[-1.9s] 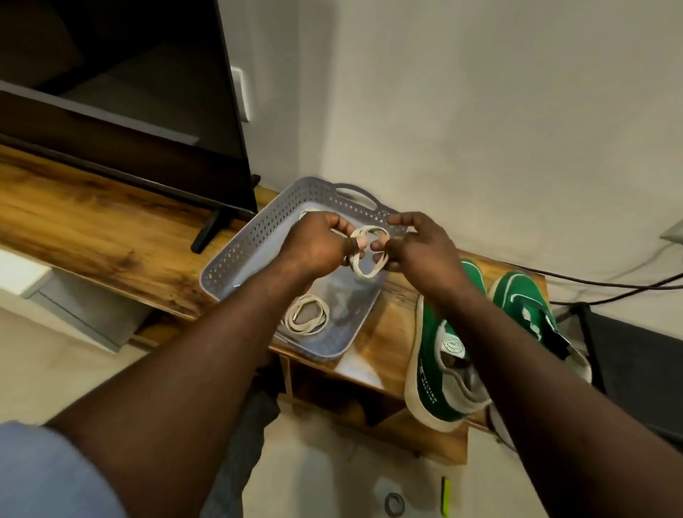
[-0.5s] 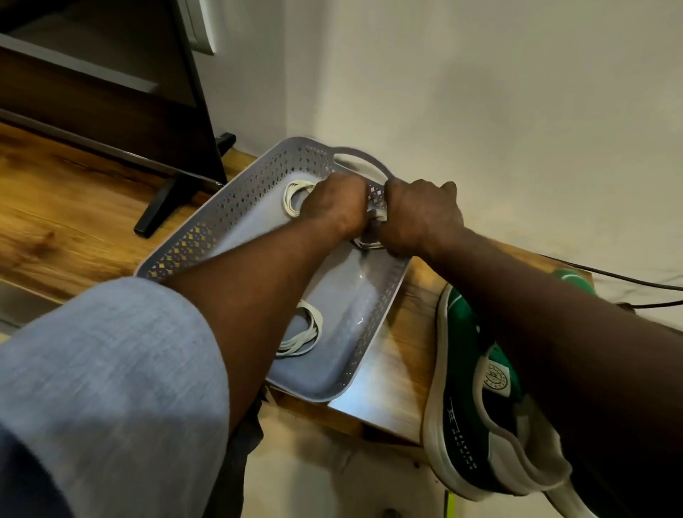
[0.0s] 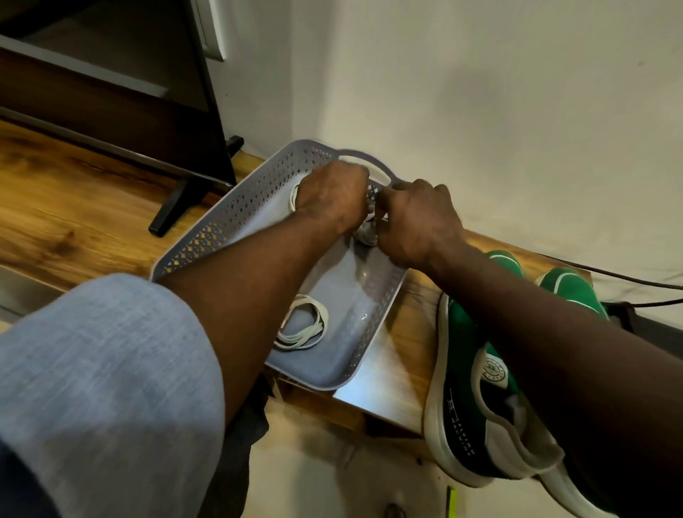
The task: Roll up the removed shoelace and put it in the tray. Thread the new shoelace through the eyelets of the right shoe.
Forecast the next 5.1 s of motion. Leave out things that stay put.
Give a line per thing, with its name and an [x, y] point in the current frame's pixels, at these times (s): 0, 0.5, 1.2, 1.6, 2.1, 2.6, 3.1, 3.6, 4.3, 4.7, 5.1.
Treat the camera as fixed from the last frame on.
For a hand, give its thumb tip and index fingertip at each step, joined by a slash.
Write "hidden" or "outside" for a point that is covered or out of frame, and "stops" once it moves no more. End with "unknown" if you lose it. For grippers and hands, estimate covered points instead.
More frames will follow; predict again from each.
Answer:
white shoelace: [302, 323] [302, 323] [513, 322] [543, 332] [668, 282] [590, 303] [575, 307] [560, 311] [566, 326] [568, 340] [566, 339]
green sneaker, right foot: [573, 299] [573, 299] [573, 299] [573, 299] [573, 299] [566, 390] [518, 388] [513, 400] [510, 409] [508, 422] [503, 417]
left hand: [363, 200]/[359, 193] [308, 304]/[308, 283] [496, 310]/[495, 302] [509, 323]/[512, 314] [644, 301]/outside [611, 406]/[590, 330] [557, 396]/[520, 348] [541, 383]/[518, 365] [595, 370]/[573, 338] [582, 386]/[574, 368] [573, 405]/[562, 374]
right hand: [376, 222]/[381, 211] [333, 294]/[340, 284] [492, 377]/[510, 320] [650, 393]/[637, 364] outside [658, 396]/[655, 360] [601, 409]/[596, 368] [672, 395]/[636, 355] [644, 383]/[638, 356] [619, 391]/[621, 402] [638, 384]/[621, 365]

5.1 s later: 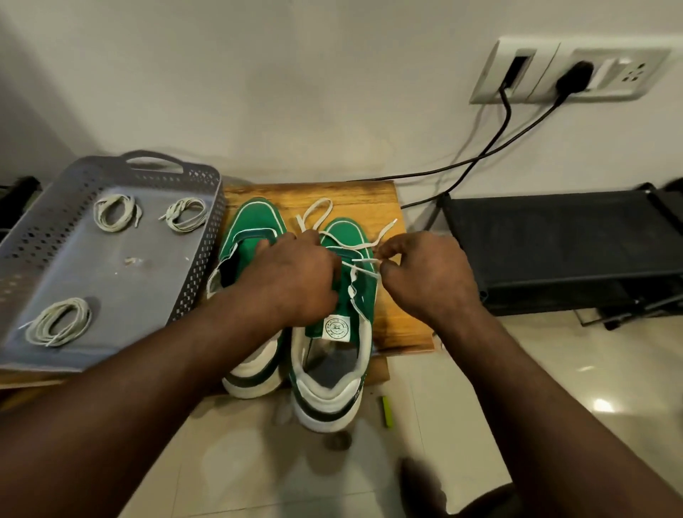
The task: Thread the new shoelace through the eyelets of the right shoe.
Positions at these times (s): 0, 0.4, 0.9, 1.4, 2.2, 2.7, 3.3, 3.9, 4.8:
white shoelace: [339, 245] [332, 236] [353, 224] [341, 235] [338, 231] [341, 232] [341, 233] [339, 233] [352, 236]
left hand: [341, 292]/[340, 272] [322, 286]/[337, 230] [343, 270]/[345, 222] [331, 277]/[351, 256] [322, 278]/[364, 260] [326, 278]/[369, 266] [325, 275]/[367, 265] [332, 275]/[350, 266] [343, 268]/[354, 259]
right hand: [381, 257]/[376, 247] [369, 235]/[371, 234] [387, 219]/[388, 217] [380, 254]/[368, 247] [377, 258]/[365, 256] [370, 261]/[372, 264] [367, 267]/[371, 269] [370, 248]/[376, 248] [378, 279]/[368, 270]

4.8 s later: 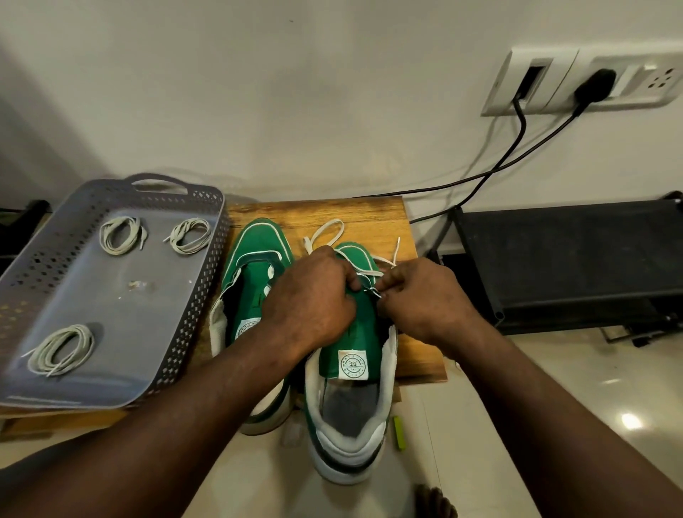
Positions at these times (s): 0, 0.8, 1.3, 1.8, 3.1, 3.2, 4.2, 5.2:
white shoelace: [357, 260] [363, 260] [365, 262] [352, 266] [335, 251] stops
left hand: [348, 294]/[360, 284] [359, 279]/[351, 281] [362, 286]/[352, 278] [329, 264]/[326, 268] [335, 299]/[337, 283] [335, 299]/[338, 283] [334, 293]/[333, 289] [322, 292]/[337, 279]
right hand: [386, 305]/[376, 296] [370, 297]/[372, 291] [367, 298]/[376, 273] [374, 294]/[379, 265] [347, 290]/[361, 302] [349, 289]/[358, 300] [351, 286]/[345, 278] [340, 291]/[362, 275]

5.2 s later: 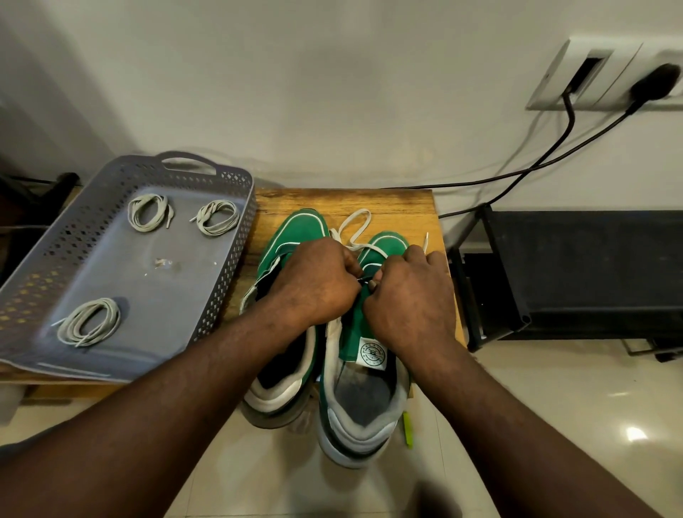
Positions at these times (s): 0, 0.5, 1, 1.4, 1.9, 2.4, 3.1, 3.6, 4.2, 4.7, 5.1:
white shoelace: [364, 246] [365, 245] [365, 244] [361, 246] [357, 244] [359, 246] [364, 246] [361, 246] [359, 247] [380, 262] [382, 263]
left hand: [350, 282]/[365, 271] [347, 287]/[362, 280] [361, 289]/[366, 280] [362, 309]/[369, 290] [347, 316]/[356, 297] [356, 319]/[374, 287] [353, 305]/[377, 269] [356, 308]/[367, 254] [359, 315]/[367, 269] [368, 254]/[368, 261] [373, 260]/[355, 270]
right hand: [368, 283]/[390, 268] [375, 284]/[384, 270] [381, 284]/[380, 275] [379, 287]/[381, 277] [385, 282]/[383, 280] [386, 286]/[382, 285] [388, 275]/[385, 275] [376, 281]/[378, 277] [382, 278]/[379, 276] [409, 286]/[391, 269] [399, 287]/[388, 262]

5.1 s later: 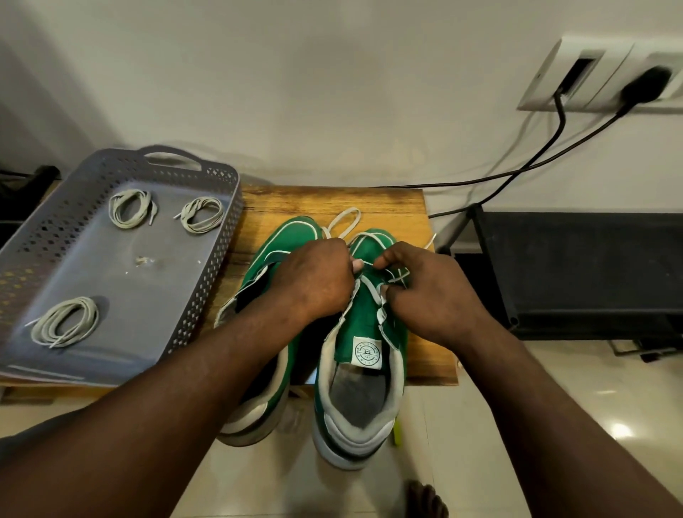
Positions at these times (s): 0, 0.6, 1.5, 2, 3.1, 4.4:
white shoelace: [369, 264] [350, 263] [341, 268] [358, 271] [363, 266] [378, 268]
green sneaker, right foot: [365, 348] [373, 347] [371, 339] [374, 340] [370, 337] [379, 344]
left hand: [360, 260]/[342, 271] [339, 245]/[338, 245] [287, 242]/[287, 238] [348, 266]/[320, 267] [351, 256]/[332, 255] [348, 260]/[347, 264]
right hand: [386, 288]/[375, 263] [365, 295]/[366, 261] [347, 290]/[377, 245] [347, 285]/[397, 270] [376, 251]/[400, 285] [406, 235]/[409, 230]

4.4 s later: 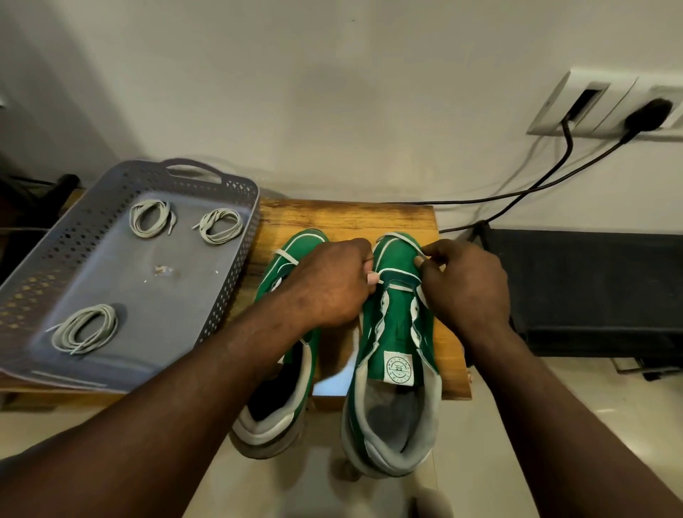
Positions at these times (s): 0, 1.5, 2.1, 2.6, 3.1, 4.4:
white shoelace: [395, 283] [379, 280] [373, 280] [381, 275] stops
green sneaker, right foot: [396, 358] [379, 350] [377, 350] [388, 349] [380, 344] [379, 343]
left hand: [367, 275]/[367, 279] [366, 271]/[348, 272] [343, 275]/[340, 271] [352, 265]/[355, 270] [344, 239]/[344, 257] [348, 247]/[336, 250]
right hand: [422, 251]/[424, 247] [421, 258]/[420, 280] [399, 268]/[401, 287] [400, 270]/[406, 291] [414, 275]/[414, 287] [433, 237]/[432, 244]

